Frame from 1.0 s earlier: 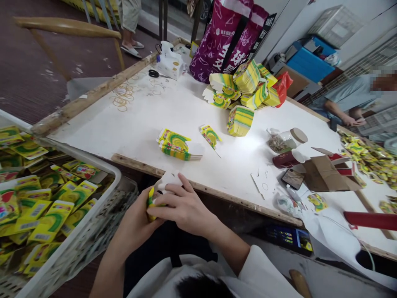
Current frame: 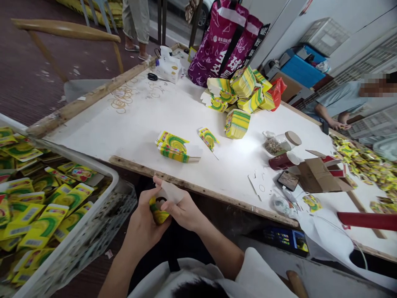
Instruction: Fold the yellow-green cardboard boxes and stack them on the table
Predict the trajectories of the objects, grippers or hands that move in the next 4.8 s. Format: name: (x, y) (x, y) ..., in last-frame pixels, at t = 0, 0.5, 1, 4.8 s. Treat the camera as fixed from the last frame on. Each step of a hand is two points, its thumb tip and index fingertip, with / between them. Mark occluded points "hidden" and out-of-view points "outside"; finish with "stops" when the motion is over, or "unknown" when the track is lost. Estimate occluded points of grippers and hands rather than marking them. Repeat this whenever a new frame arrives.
yellow-green cardboard box: (161, 207) (158, 203) (156, 200) hidden
left hand: (168, 211)/(159, 191) (162, 209)/(154, 193) (158, 208)/(152, 191) unknown
right hand: (160, 208)/(153, 177) (159, 207)/(149, 186) (165, 201)/(155, 187) unknown

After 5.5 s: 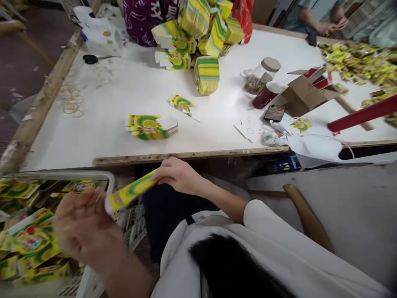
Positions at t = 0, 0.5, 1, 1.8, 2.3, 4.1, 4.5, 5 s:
yellow-green cardboard box: (132, 191) (143, 200) (165, 197) (163, 173) (150, 168) (67, 175) hidden hidden
yellow-green cardboard box: (149, 123) (149, 123) (149, 123) (149, 123) (149, 123) (149, 123) (145, 123) (103, 161)
left hand: (79, 219)/(76, 194) (158, 203)/(142, 196) (176, 199)/(157, 179) (171, 179)/(157, 162) unknown
right hand: (156, 180)/(151, 182) (144, 198)/(146, 170) (151, 193)/(150, 194) (161, 161)/(154, 169) (152, 169)/(141, 150) (153, 129)/(157, 125) (158, 131)/(157, 124) (131, 173)/(132, 164)

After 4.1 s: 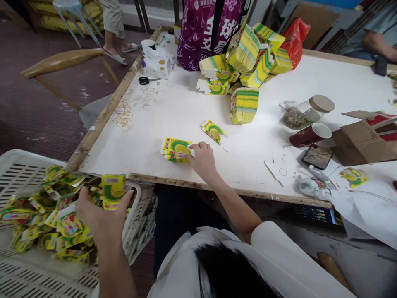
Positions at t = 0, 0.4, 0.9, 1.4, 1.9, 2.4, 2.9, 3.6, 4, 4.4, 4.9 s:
yellow-green cardboard box: (178, 147) (178, 146) (143, 187) (155, 179) (158, 191) (172, 188) (168, 184) (166, 190) (115, 194) hidden hidden
yellow-green cardboard box: hidden hidden (180, 150) (180, 150) (180, 150) (180, 150) (180, 150) (180, 150) (180, 150) (178, 151) (145, 190)
left hand: (132, 190)/(89, 184) (158, 189)/(149, 177) (120, 193)/(145, 174) (139, 182)/(145, 176) (163, 199)/(146, 171) (178, 192)/(166, 176) (174, 187)/(161, 174) (173, 199)/(170, 180) (125, 198)/(125, 180) (123, 188)/(137, 181) (140, 188)/(153, 174)
right hand: (185, 155)/(189, 151) (188, 155)/(189, 149) (160, 201)/(163, 193) (164, 187)/(166, 182) (168, 190)/(164, 195) (166, 184)/(164, 171) (174, 182)/(161, 169) (170, 197)/(169, 195) (172, 176)/(174, 161) (185, 160)/(189, 152) (167, 199)/(168, 195)

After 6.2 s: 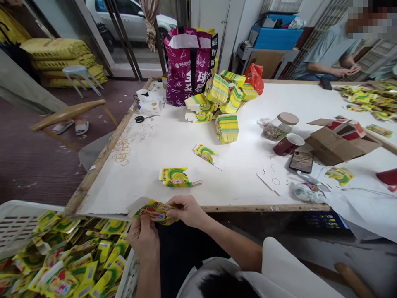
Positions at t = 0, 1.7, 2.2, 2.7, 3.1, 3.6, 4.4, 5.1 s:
yellow-green cardboard box: (153, 212) (172, 201) (177, 194) hidden hidden hidden hidden hidden
yellow-green cardboard box: (177, 175) (177, 175) (177, 175) (177, 175) (175, 176) (162, 198) (161, 203) (171, 221)
right hand: (165, 213)/(164, 209) (172, 210)/(169, 207) (171, 203)/(167, 183) (186, 184)/(187, 177) (188, 183)/(187, 180) (181, 200)/(178, 196) (180, 197)/(174, 199) (167, 217)/(156, 204)

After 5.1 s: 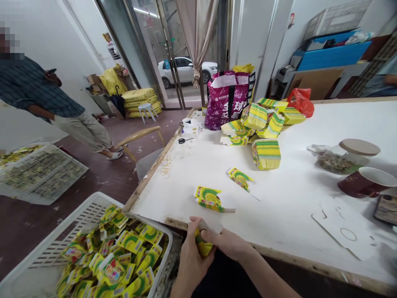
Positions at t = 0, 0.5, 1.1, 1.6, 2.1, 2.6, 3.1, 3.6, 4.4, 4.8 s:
yellow-green cardboard box: (203, 240) (200, 227) (203, 230) (129, 246) hidden hidden hidden hidden hidden hidden
yellow-green cardboard box: (210, 197) (210, 197) (210, 197) (210, 197) (208, 196) (191, 229) (188, 232) (188, 230) (189, 229) (182, 234)
left hand: (209, 245)/(199, 220) (204, 235)/(194, 216) (205, 240)/(199, 218) (133, 245)/(147, 235) (178, 228)/(181, 221) (187, 226)/(182, 213) (184, 229)/(183, 215) (185, 226)/(183, 215) (185, 225)/(188, 214) (174, 229)/(184, 225)
right hand: (200, 234)/(190, 219) (208, 229)/(193, 217) (206, 238)/(201, 212) (213, 205)/(215, 196) (216, 205)/(217, 199) (205, 233)/(207, 232) (201, 239)/(206, 236) (202, 232)/(205, 228) (201, 236)/(203, 234) (195, 249)/(198, 241)

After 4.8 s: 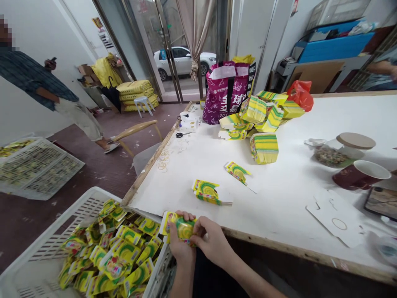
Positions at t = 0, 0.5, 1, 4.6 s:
right hand: (193, 241)/(196, 234) (191, 243)/(192, 225) (194, 227)/(194, 218) unknown

